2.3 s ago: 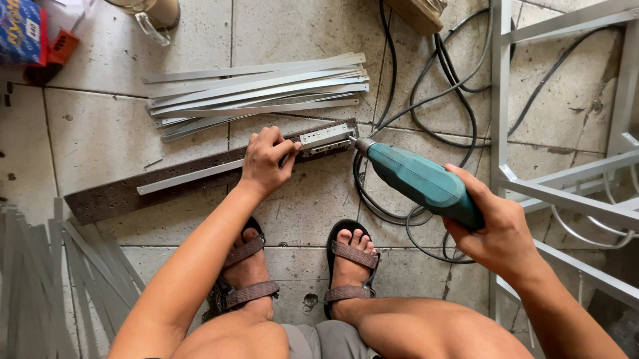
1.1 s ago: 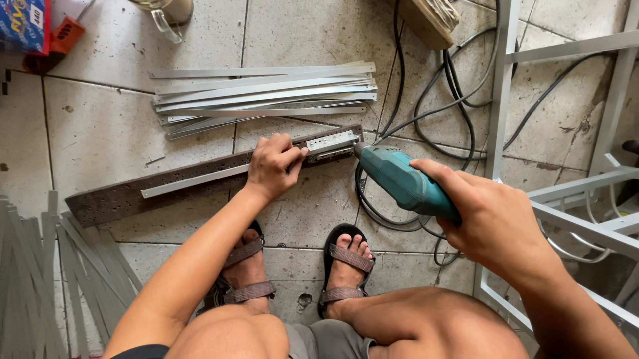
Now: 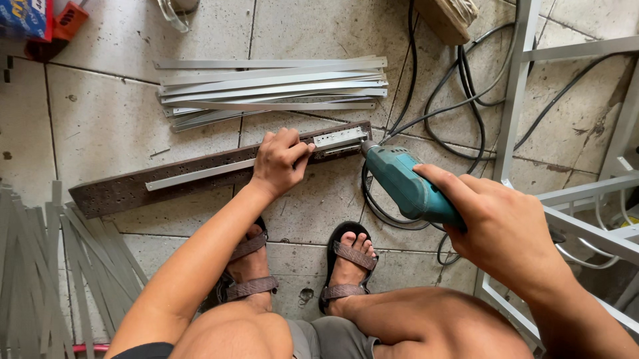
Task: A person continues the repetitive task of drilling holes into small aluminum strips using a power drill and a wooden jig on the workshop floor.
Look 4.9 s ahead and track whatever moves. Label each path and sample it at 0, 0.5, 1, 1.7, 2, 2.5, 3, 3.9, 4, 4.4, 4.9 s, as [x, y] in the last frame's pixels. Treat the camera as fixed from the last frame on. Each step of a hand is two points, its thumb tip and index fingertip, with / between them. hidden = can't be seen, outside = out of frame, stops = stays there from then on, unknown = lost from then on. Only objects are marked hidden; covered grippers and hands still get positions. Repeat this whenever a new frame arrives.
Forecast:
teal power drill: [409, 183] [412, 183] [409, 182] [407, 181] [406, 181] [405, 177] [407, 185] [423, 233] [422, 230] [421, 252] [421, 252]
thin stack of aluminum strips: [250, 164] [251, 163] [250, 163] [250, 163] [250, 163] [251, 162] [253, 161] [249, 164] [251, 168] [266, 209] [279, 203]
left hand: [310, 147]/[300, 155] [311, 148]/[300, 155] [310, 147]/[299, 156] [310, 147]/[300, 155] [311, 147]/[300, 156] [310, 147]/[301, 155] [309, 149]/[308, 153] [302, 152]/[303, 150] [303, 158]/[306, 161] [343, 213]/[345, 217] [320, 217]/[328, 209]
right hand: [451, 226]/[422, 168] [452, 222]/[425, 168] [453, 220]/[424, 167] [457, 222]/[424, 166] [458, 221]/[423, 166] [447, 217]/[421, 156] [450, 227]/[423, 165] [424, 256]/[411, 252] [422, 255]/[410, 251] [447, 241]/[446, 232] [371, 211]/[385, 215]

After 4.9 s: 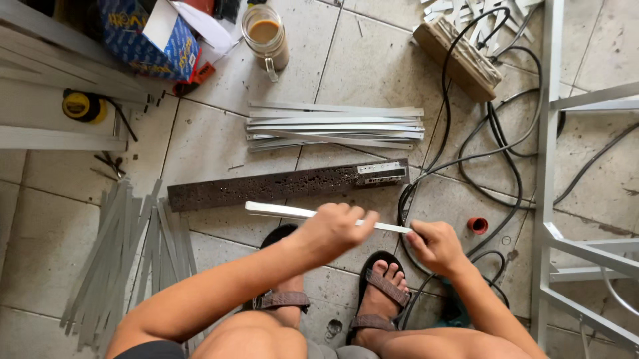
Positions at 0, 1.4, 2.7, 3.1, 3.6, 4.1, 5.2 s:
thin stack of aluminum strips: [324, 217] [324, 122] stops
thin stack of aluminum strips: hidden hidden hidden [162, 279] [169, 270] [160, 290] [150, 273]
left hand: [361, 226]/[368, 218] [133, 219]/[92, 217] [170, 241]/[153, 235] [147, 246]/[148, 248] [169, 238]/[163, 244] [141, 251]/[140, 253] [138, 243]/[142, 240]
right hand: [407, 234]/[420, 243] [363, 271]/[362, 269] stops

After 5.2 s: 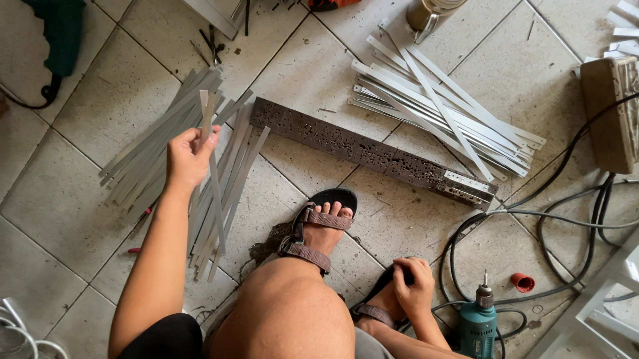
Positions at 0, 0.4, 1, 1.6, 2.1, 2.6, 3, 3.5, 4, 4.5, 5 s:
thin stack of aluminum strips: [213, 170] [214, 163] [394, 203] [392, 222] [400, 239] [399, 246] [437, 241] [411, 242] [413, 248] [409, 248] [411, 240]
left hand: [215, 137]/[218, 135] [223, 132]/[237, 138] [425, 209]/[418, 225] [424, 229]/[414, 229] [263, 164]/[239, 139] [424, 204]/[433, 214] [450, 244]/[450, 253] [437, 233]/[439, 251] [447, 244]/[445, 253] [440, 244]/[438, 253] [445, 232]/[444, 243]
right hand: [398, 266]/[395, 264] [398, 266]/[395, 264] [474, 220]/[500, 177] [440, 218]/[464, 188] [470, 223]/[495, 202] [456, 236]/[493, 216] [495, 239]/[535, 222] [474, 234]/[489, 213] [473, 239]/[493, 227] [482, 239]/[487, 231] [475, 233]/[488, 221]

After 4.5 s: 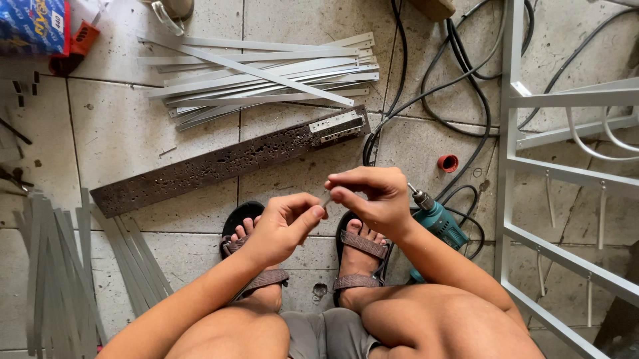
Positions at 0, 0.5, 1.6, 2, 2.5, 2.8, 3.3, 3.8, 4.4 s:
thin stack of aluminum strips: [285, 241] [283, 233] [275, 165] [248, 164] [250, 158] [253, 155] stops
left hand: [321, 210]/[326, 217] [315, 197]/[323, 207] [210, 189]/[208, 178] [281, 159]/[281, 153] [270, 154]/[270, 150] [272, 151]/[272, 149] [273, 150]/[274, 148] [286, 152]/[283, 135] [307, 137]/[304, 137]
right hand: [333, 190]/[331, 180] [330, 185]/[327, 170] [394, 136]/[397, 127] [366, 133]/[368, 125] [368, 126]/[368, 116] [380, 121]/[379, 115] [358, 121]/[356, 118] [357, 118]/[358, 119] [474, 192]/[488, 180]

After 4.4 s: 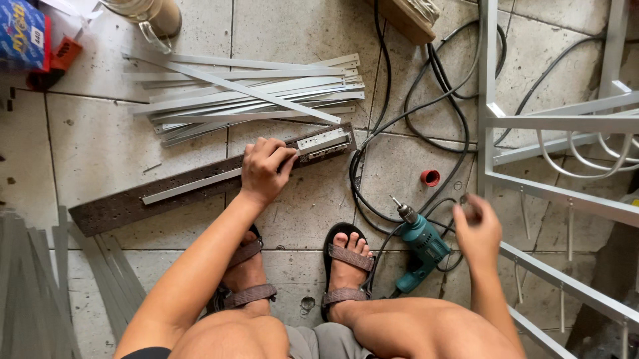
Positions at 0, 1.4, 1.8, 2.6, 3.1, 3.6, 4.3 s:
teal power drill: [424, 242] [389, 172] [392, 169] [354, 139] [351, 137] [356, 146] [357, 151]
right hand: [454, 208]/[467, 197] [444, 218]/[442, 175] [449, 212]/[439, 166] [430, 188]/[396, 137] [447, 192]/[406, 147] [447, 200]/[408, 150] [445, 196]/[403, 151]

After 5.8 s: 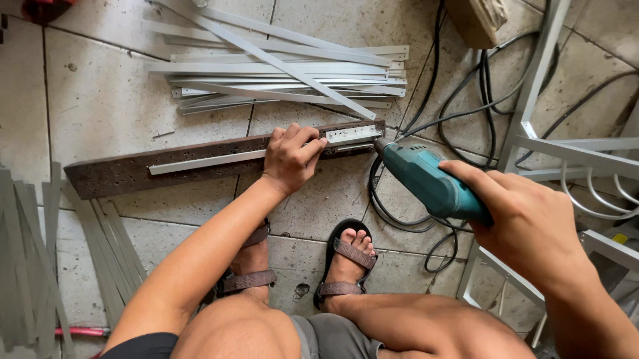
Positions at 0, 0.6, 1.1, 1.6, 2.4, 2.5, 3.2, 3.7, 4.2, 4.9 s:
teal power drill: [428, 182] [427, 200] [441, 215] [444, 248] outside stops
thin stack of aluminum strips: [262, 154] [262, 155] [260, 155] [264, 156] [144, 156] [144, 166] [261, 250] [291, 279] [288, 279] [255, 188]
left hand: [322, 141]/[323, 144] [323, 144]/[320, 149] [321, 144]/[319, 150] [304, 143]/[316, 145] [17, 123]/[49, 126] [21, 134]/[56, 135] [355, 240]/[357, 204] [343, 227]/[355, 227] [346, 233]/[350, 242] [295, 186]/[300, 172]
right hand: [485, 217]/[448, 164] [465, 226]/[442, 172] [487, 252]/[466, 189] [437, 266]/[426, 263] [360, 227]/[350, 194] [349, 211]/[341, 203] [368, 225]/[363, 220] [371, 228]/[365, 223] [360, 233]/[359, 232] [391, 168]/[388, 162]

